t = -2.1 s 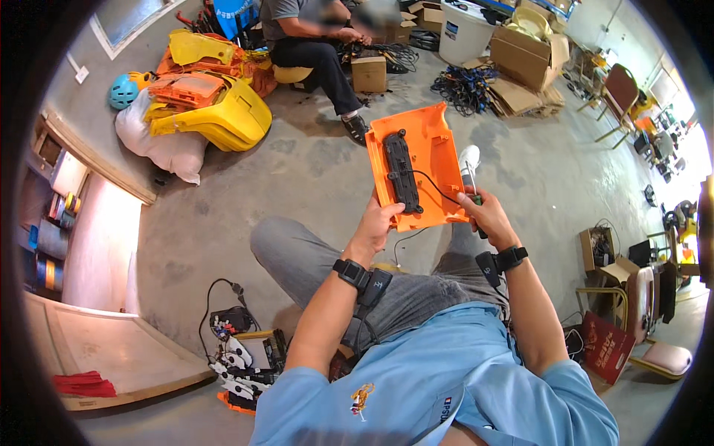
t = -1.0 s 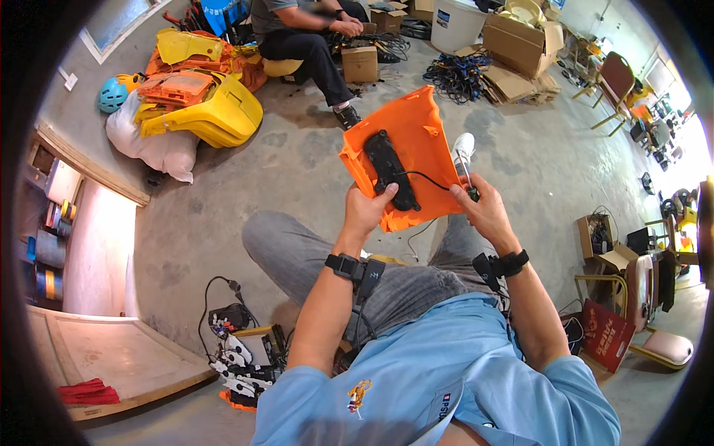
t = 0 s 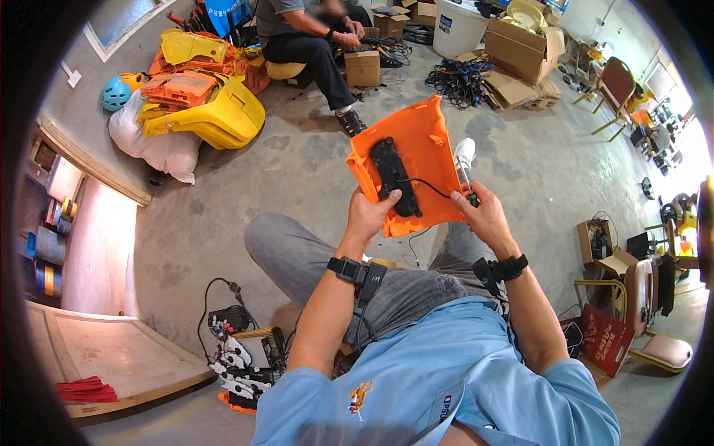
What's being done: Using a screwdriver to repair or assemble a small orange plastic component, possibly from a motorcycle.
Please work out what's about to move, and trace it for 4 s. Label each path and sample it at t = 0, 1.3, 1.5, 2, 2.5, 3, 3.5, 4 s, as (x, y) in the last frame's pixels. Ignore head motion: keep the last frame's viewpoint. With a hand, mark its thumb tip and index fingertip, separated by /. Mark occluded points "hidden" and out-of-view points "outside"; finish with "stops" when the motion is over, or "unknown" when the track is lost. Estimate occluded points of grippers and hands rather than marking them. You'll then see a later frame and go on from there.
orange plastic cover with black wired module: (406, 166) (355, 195) (354, 201) (349, 213) (355, 220) (319, 218) (315, 225) (320, 226)
green-handled screwdriver: (471, 196) (409, 196) (404, 203) (396, 218) (394, 215) (417, 231) (415, 245) (392, 253)
left hand: (399, 192)/(393, 180) (350, 223)/(342, 210) (350, 226)/(342, 214) (346, 235)/(338, 224) (349, 239)/(343, 228) (314, 233)/(306, 221) (311, 239)/(305, 231) (318, 237)/(310, 232)
right hand: (454, 194)/(462, 196) (399, 202)/(403, 207) (392, 209)/(396, 216) (385, 218)/(382, 226) (382, 220)/(378, 218) (408, 232)/(410, 235) (411, 248)/(415, 250) (391, 257)/(390, 253)

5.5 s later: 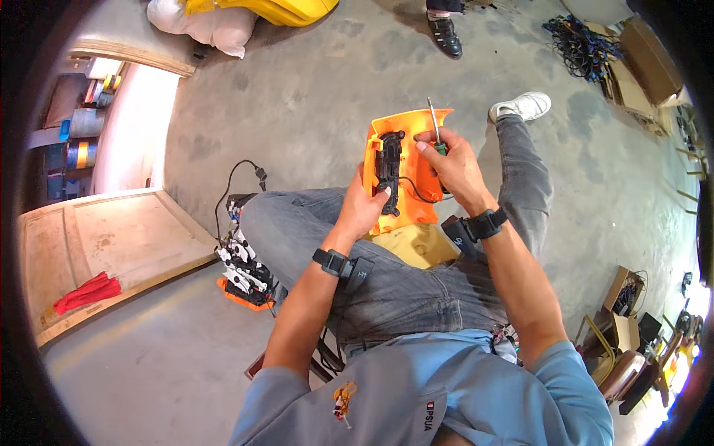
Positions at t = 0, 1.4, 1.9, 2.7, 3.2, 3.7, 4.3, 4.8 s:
orange plastic cover with black wired module: (402, 171) (412, 150) (407, 149) stops
green-handled screwdriver: (440, 143) (407, 177) (409, 178) (399, 178) stops
left hand: (389, 188)/(381, 165) (389, 188)/(383, 154) (382, 186)/(373, 144) stops
right hand: (419, 146)/(421, 145) (392, 188)/(399, 185) (392, 188)/(400, 184) stops

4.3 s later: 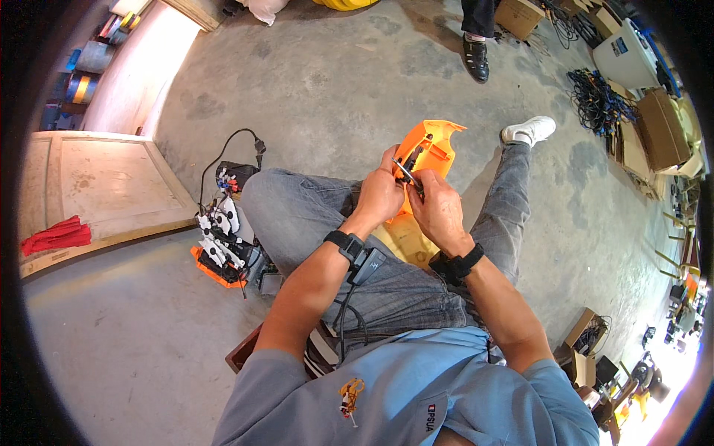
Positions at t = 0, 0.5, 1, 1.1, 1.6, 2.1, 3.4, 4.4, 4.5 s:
orange plastic cover with black wired module: (426, 154) (426, 154) (425, 155) (425, 155) (422, 156) (416, 153) (416, 156) (416, 164) (417, 163)
green-handled screwdriver: (414, 181) (414, 181) (411, 181) (410, 180) (413, 186) (441, 209) (436, 205) stops
right hand: (411, 187)/(418, 181) (410, 187)/(418, 182) (409, 188)/(416, 182) (408, 187)/(415, 183) (410, 192)/(415, 185) (442, 220)/(437, 197) (444, 220)/(440, 198) (449, 219)/(445, 202) (448, 217)/(445, 201)

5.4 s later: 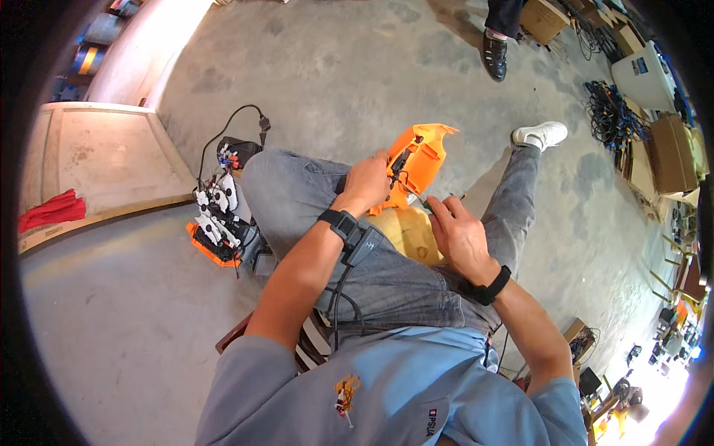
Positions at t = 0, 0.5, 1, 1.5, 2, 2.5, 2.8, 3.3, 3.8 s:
green-handled screwdriver: (424, 203) (424, 200) (422, 198) (420, 191) (424, 196) (422, 193) (423, 192) (420, 187) (416, 186)
right hand: (435, 219)/(432, 200) (432, 212)/(430, 192) (430, 206)/(424, 195) (437, 209)/(429, 188) (433, 205)/(428, 192) (434, 198)/(420, 188) (431, 200)/(426, 186) (428, 193)/(416, 185) (431, 206)/(420, 183)

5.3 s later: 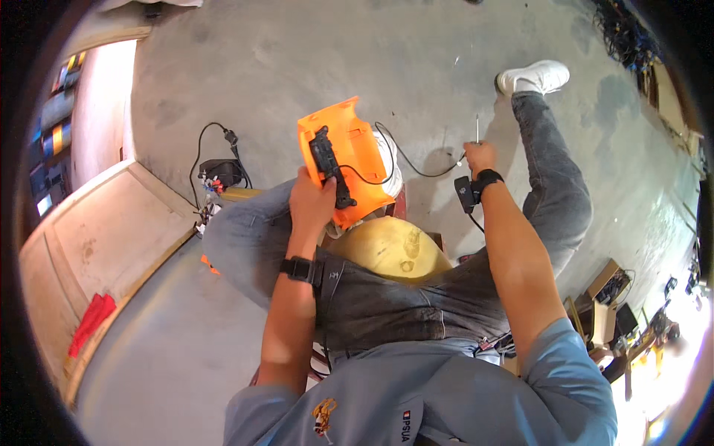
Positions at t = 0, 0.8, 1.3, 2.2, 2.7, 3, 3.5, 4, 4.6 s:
orange plastic cover with black wired module: (343, 163) (348, 163) (362, 147) (414, 191) (413, 191) (410, 193) (416, 179) stops
green-handled screwdriver: (477, 142) (449, 156) (471, 116) (454, 165) (455, 161) (480, 172) (418, 202) (416, 196) (415, 194)
left hand: (337, 177)/(322, 168) (336, 182)/(327, 171) (349, 173)/(343, 155) (388, 213)/(392, 185) (391, 207)/(393, 188) (388, 208)/(393, 192) (385, 209)/(392, 188) stops
right hand: (470, 144)/(473, 147) (446, 158)/(451, 156) (451, 115)/(454, 126) (447, 180)/(451, 165) (446, 177)/(449, 159) (458, 180)/(462, 164) (395, 214)/(397, 203) (392, 208)/(397, 201) (391, 205)/(395, 197)

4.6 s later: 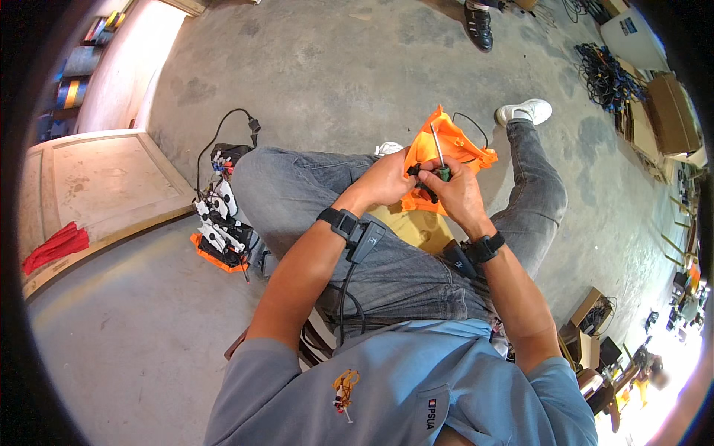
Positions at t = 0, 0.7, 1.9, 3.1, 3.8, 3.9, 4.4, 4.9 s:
orange plastic cover with black wired module: (444, 153) (444, 148) (439, 142) (437, 140) (436, 140) (436, 138) (431, 139) (439, 136)
green-handled screwdriver: (442, 167) (436, 169) (429, 169) (426, 166) (428, 164) (430, 164) (418, 163) (430, 158)
left hand: (419, 179)/(425, 163) (417, 174)/(422, 155) (412, 171)/(413, 149) (409, 169)/(411, 149) (409, 169)/(409, 154) (412, 167)/(410, 151) (408, 168)/(414, 145) (414, 168)/(420, 151)
right hand: (421, 174)/(423, 170) (421, 170)/(428, 168) (423, 171)/(427, 161) (421, 168)/(426, 158) (421, 164)/(430, 161) (424, 165)/(431, 160) (416, 167)/(421, 160) (424, 159)/(432, 157)

